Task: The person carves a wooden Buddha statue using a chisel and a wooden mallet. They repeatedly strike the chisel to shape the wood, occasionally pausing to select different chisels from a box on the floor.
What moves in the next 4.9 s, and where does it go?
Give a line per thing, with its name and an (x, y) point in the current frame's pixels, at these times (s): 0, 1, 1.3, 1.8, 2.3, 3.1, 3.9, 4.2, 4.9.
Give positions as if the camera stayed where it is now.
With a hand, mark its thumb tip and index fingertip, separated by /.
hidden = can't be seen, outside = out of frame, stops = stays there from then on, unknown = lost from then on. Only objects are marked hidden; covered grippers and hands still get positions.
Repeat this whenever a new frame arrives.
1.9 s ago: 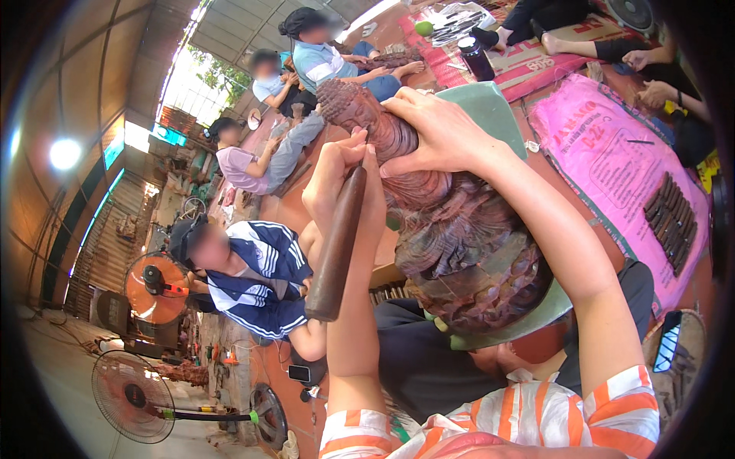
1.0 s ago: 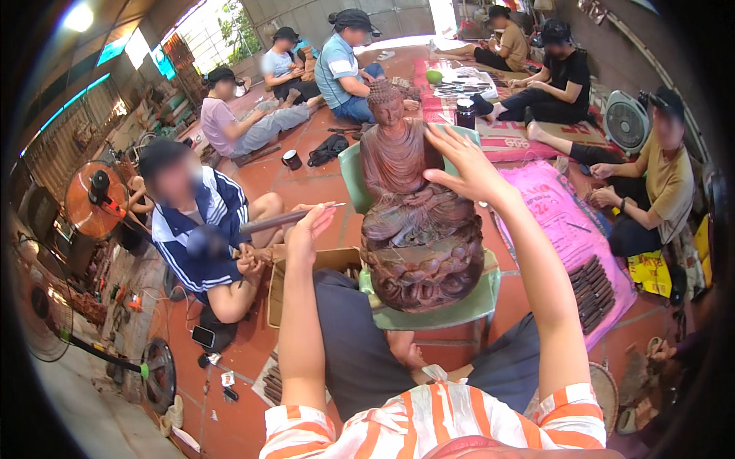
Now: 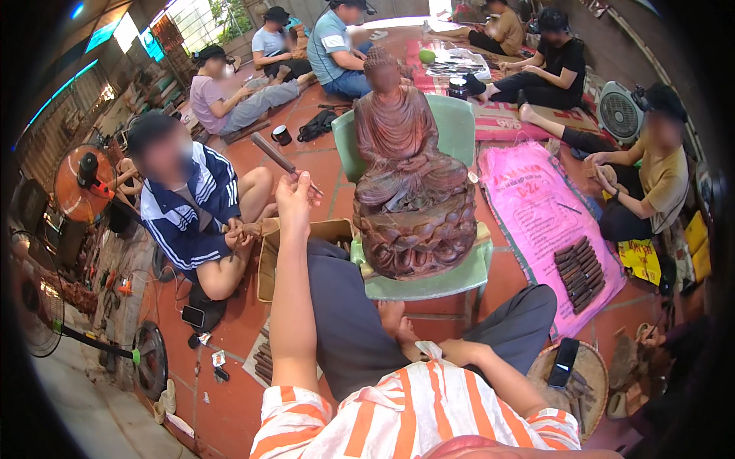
wooden-handled carving chisel: (284, 163) (282, 158) (280, 157) (248, 165) (250, 338) hidden hidden hidden hidden
left hand: (305, 172)/(303, 173) (302, 175)/(299, 175) (299, 171)/(298, 171) (270, 180)/(270, 176) (272, 346)/(270, 347) (296, 373)/(291, 373) (307, 347)/(305, 350) (291, 363)/(295, 367) (291, 363)/(291, 367)
right hand: (435, 361)/(431, 354) (440, 345)/(441, 335) (441, 342)/(441, 334) (443, 351)/(442, 343) (429, 345)/(432, 345) (525, 278)/(532, 260) (531, 243)/(530, 247) (550, 262)/(538, 265) (529, 327)/(527, 328)

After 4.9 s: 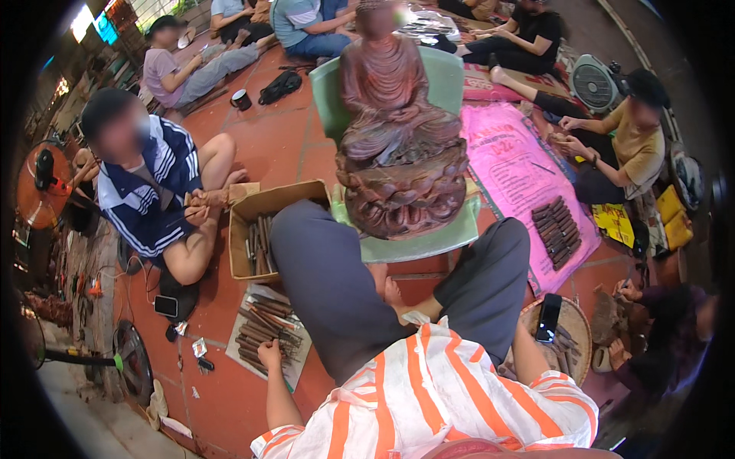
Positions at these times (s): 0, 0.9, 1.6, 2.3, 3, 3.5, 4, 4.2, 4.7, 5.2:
slim wooden-handled chisel: hidden hidden hidden (229, 320) (257, 349) hidden hidden hidden hidden hidden
left hand: (274, 341)/(274, 345) (278, 343)/(279, 346) (245, 291)/(244, 292) (258, 331)/(255, 337) (277, 349)/(280, 354) (275, 363)/(278, 365) (271, 369)/(275, 375) (274, 375)/(277, 378) (273, 366)/(277, 371) (291, 339)/(289, 344)
right hand: (513, 284)/(510, 285) (512, 286)/(515, 288) (526, 222)/(520, 218) (530, 222)/(521, 221) stops

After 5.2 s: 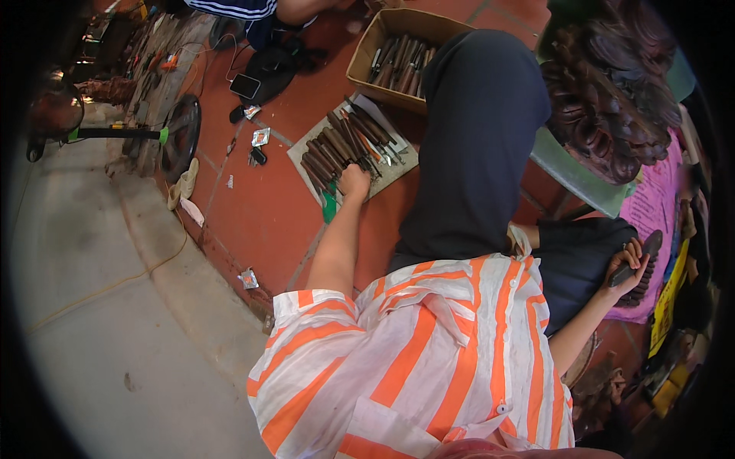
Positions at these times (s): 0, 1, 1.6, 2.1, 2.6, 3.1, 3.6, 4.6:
left hand: (366, 170)/(360, 174) (378, 157)/(372, 166) (401, 91)/(397, 94) (411, 84)/(410, 85) (454, 91)/(451, 88) (482, 106)/(480, 102) (475, 108)/(471, 109) unknown

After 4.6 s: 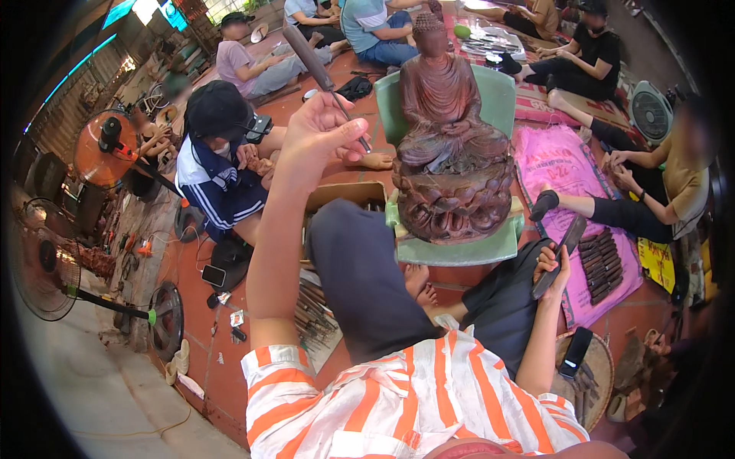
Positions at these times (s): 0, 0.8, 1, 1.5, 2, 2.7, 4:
dark-handled carving gouge: (323, 80) (322, 117) (272, 140) (272, 293) (302, 322) hidden hidden
left hand: (361, 119)/(351, 105) (348, 141)/(347, 138) (303, 161)/(304, 156) (292, 309)/(290, 309) (321, 324)/(319, 327) (308, 345)/(310, 344) (287, 326)/(290, 325)

